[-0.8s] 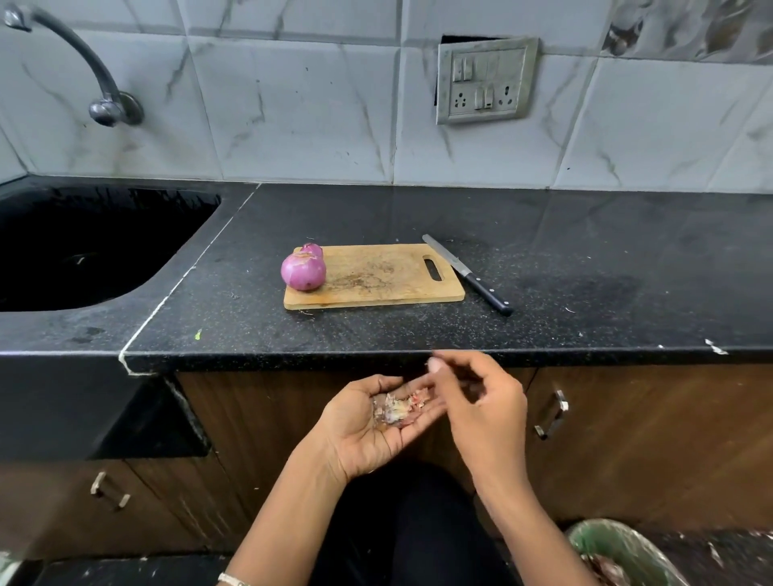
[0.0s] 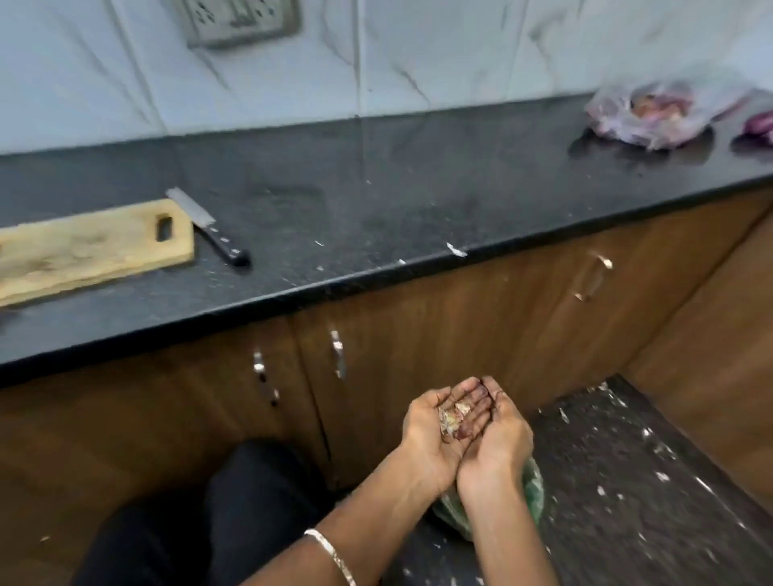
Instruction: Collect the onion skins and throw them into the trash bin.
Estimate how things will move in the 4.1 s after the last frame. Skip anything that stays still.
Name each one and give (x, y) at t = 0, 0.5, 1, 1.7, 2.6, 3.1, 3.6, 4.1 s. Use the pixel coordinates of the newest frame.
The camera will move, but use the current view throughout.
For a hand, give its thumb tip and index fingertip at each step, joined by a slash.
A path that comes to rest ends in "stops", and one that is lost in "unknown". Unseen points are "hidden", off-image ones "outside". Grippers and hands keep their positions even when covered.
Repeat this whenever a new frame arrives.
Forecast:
bunch of onion skins: (455, 418) (509, 463) (503, 461) (507, 458) hidden hidden hidden hidden
left hand: (448, 397)/(481, 394) (499, 435)/(519, 445) (488, 432)/(514, 453) (487, 427)/(506, 456) (437, 402)/(454, 412) (236, 358)/(266, 364) outside outside
right hand: (489, 398)/(478, 381) (528, 471)/(512, 454) (513, 448)/(500, 445) (490, 453)/(489, 441) (477, 414)/(466, 406) (282, 353)/(264, 348) (38, 266)/(22, 273) (11, 250)/outside

